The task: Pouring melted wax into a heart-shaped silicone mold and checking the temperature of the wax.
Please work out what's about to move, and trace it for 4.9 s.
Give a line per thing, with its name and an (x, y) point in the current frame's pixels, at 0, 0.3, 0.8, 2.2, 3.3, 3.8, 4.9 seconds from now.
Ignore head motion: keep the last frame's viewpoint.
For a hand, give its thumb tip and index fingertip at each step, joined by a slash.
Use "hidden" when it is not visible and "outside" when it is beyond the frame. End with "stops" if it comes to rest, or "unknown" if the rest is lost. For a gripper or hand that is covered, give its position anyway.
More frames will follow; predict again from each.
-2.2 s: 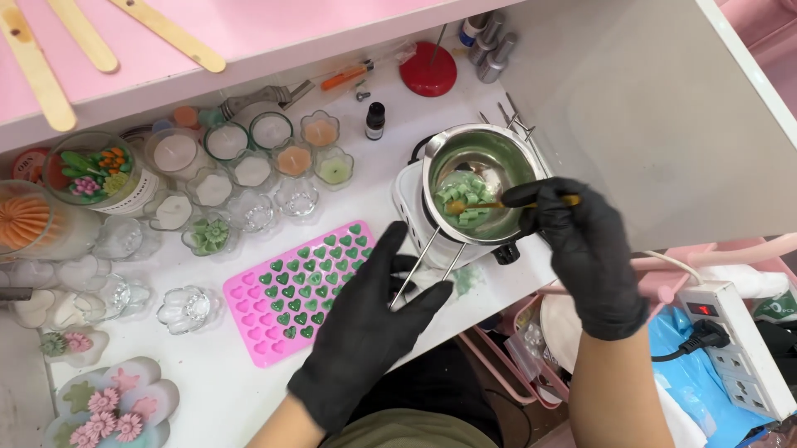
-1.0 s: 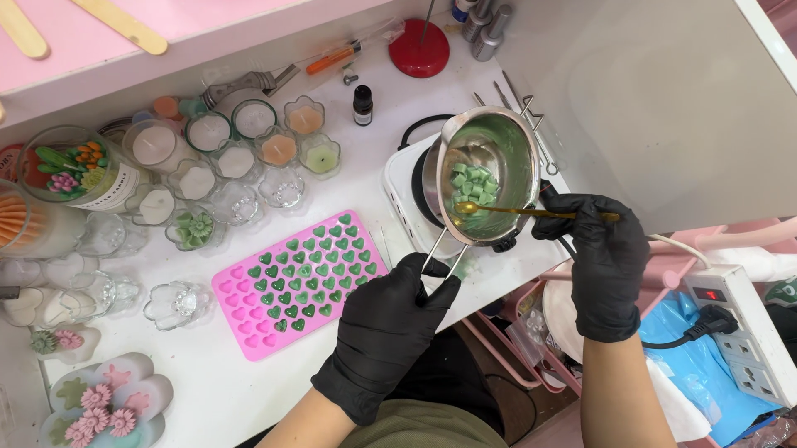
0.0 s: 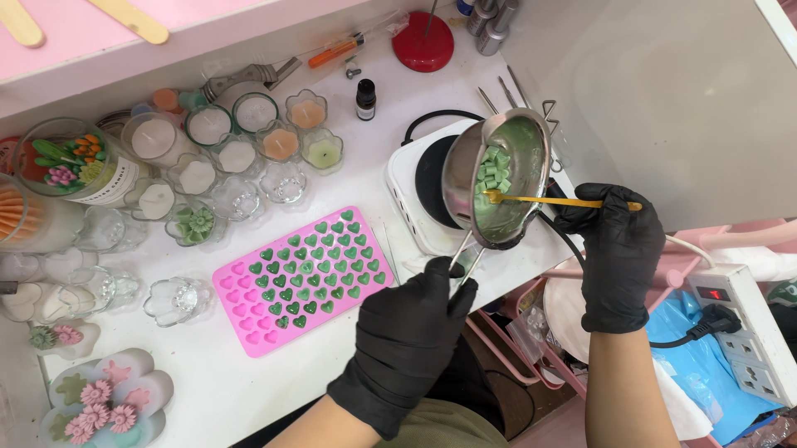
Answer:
stainless steel melting pot with wire handle: (496, 178) (494, 179) (493, 167) stops
long gold spoon: (562, 202) (549, 204) (566, 179) (437, 332) (367, 303) (360, 306) (377, 298)
left hand: (467, 290)/(446, 275) (474, 293)/(453, 275) (468, 272)/(462, 253) (180, 400)/(201, 367) (227, 384)/(218, 368) stops
right hand: (618, 199)/(596, 193) (598, 192)/(572, 193) (629, 166)/(603, 166) (496, 321)/(469, 316) (407, 290)/(388, 289) (399, 301)/(387, 289) (421, 286)/(403, 283)

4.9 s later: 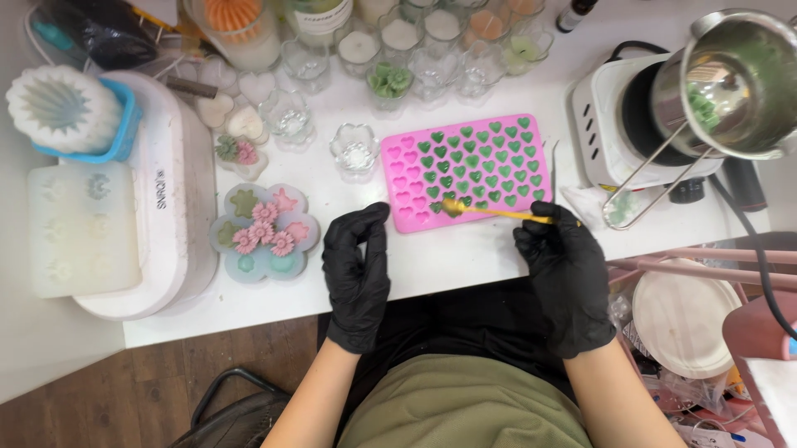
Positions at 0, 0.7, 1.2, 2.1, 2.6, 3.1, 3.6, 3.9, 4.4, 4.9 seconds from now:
stainless steel melting pot with wire handle: (731, 87) (731, 87) (733, 118) (733, 131) (735, 135) (720, 115) (733, 102) stops
long gold spoon: (511, 214) outside (778, 185) (770, 194) (754, 198) (775, 183) outside (711, 239) (511, 261) (512, 228)
left hand: (378, 229)/(381, 213) (644, 176)/(647, 174) (685, 217)/(662, 219) (672, 228)/(652, 222) (673, 231)/(654, 226) (677, 206)/(660, 216) (619, 165)/(651, 221) (462, 203)/(518, 226) (291, 278)/(340, 257) (331, 277)/(353, 266)
right hand: (567, 215)/(544, 208) outside outside outside outside outside outside outside (582, 246)/(549, 246) (564, 225)/(542, 222)

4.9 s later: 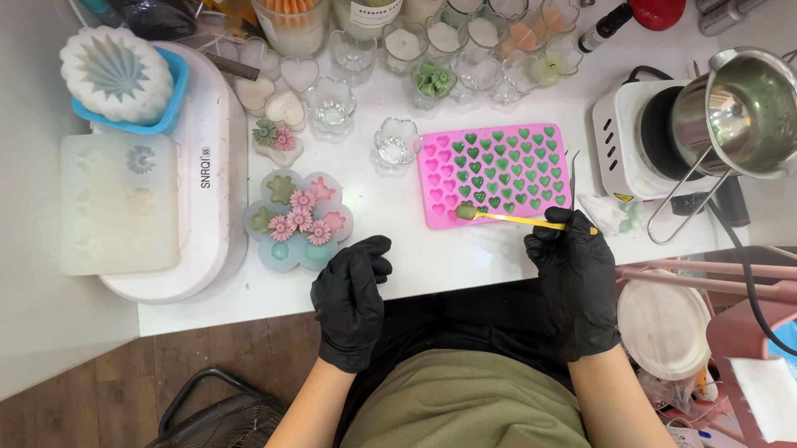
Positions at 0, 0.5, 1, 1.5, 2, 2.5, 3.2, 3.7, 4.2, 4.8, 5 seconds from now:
stainless steel melting pot with wire handle: (740, 115) (740, 115) (740, 115) (740, 115) (740, 115) (745, 131) (750, 143) (764, 142) (767, 152) (782, 143) (781, 126)
long gold spoon: (526, 221) (538, 212) (532, 225) (510, 224) (734, 217) (769, 191) (771, 205) (750, 208) (766, 214) (746, 212) (790, 198)
left hand: (359, 253)/(379, 245) (369, 249)/(384, 240) (373, 251)/(387, 239) (371, 247)/(387, 239) (588, 236)/(587, 214) (690, 230)/(664, 225) (661, 243)/(641, 228) (669, 241)/(651, 227) (658, 244)/(640, 233) (678, 240)/(658, 228) (690, 220)/(663, 214)
right hand: (578, 222)/(555, 217) (589, 215)/(569, 209) (575, 238)/(563, 226) (576, 232)/(556, 224) (791, 247)/(775, 252) outside outside outside/(778, 213) outside outside/(777, 216) outside

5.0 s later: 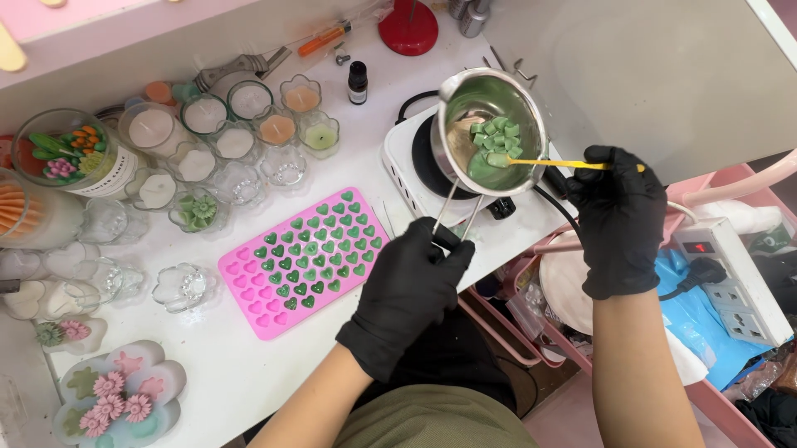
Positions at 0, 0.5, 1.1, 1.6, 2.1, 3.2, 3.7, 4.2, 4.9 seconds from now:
long gold spoon: (567, 164) (568, 149) (559, 156) (556, 158) (554, 166) (351, 281) (345, 273) (375, 255) (376, 260)
left hand: (470, 246)/(454, 246) (476, 248)/(469, 250) (342, 308)/(371, 292) (259, 344)/(291, 334) (256, 347)/(288, 337) (224, 382)/(267, 367) (235, 382)/(270, 370) (236, 381)/(269, 366) (238, 373)/(267, 360)
right hand: (621, 159)/(598, 158) (630, 143)/(605, 141) (621, 151)/(596, 147) (613, 155)/(590, 151) (623, 160)/(597, 157) (399, 252)/(375, 251) (384, 244)/(366, 249) (411, 233)/(394, 238) (412, 237)/(398, 238)

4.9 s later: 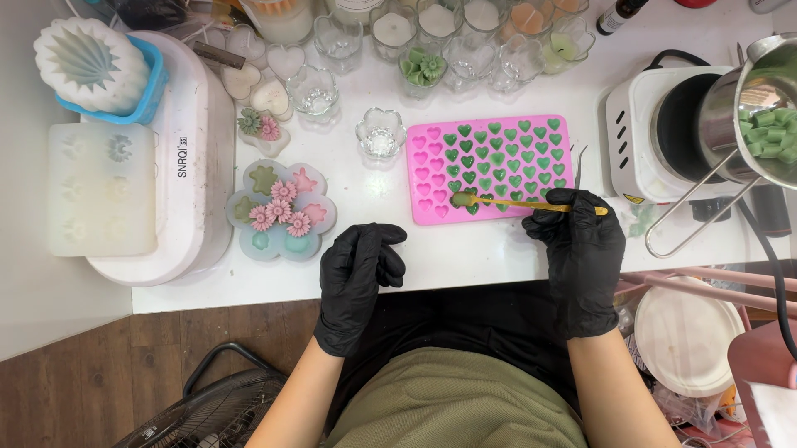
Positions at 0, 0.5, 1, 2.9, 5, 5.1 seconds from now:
long gold spoon: (528, 205) (531, 209) (520, 227) (510, 234) (516, 228) (523, 228)
right hand: (586, 202)/(564, 196) (584, 215)/(574, 205) (560, 235)/(541, 228) (535, 246)/(540, 237) (545, 241)/(545, 232) (556, 240)/(545, 233)

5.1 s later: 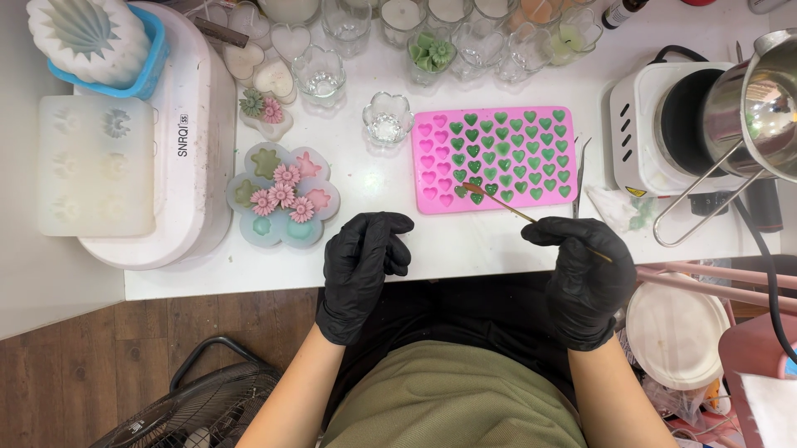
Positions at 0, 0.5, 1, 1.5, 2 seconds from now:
long gold spoon: (536, 223) (512, 218) outside outside outside
left hand: (383, 222)/(405, 226) (385, 222)/(406, 224) (380, 210)/(401, 212) (365, 187)/(379, 190) (370, 173)/(384, 181)
right hand: (570, 236)/(557, 228) (573, 226)/(550, 218) outside outside outside

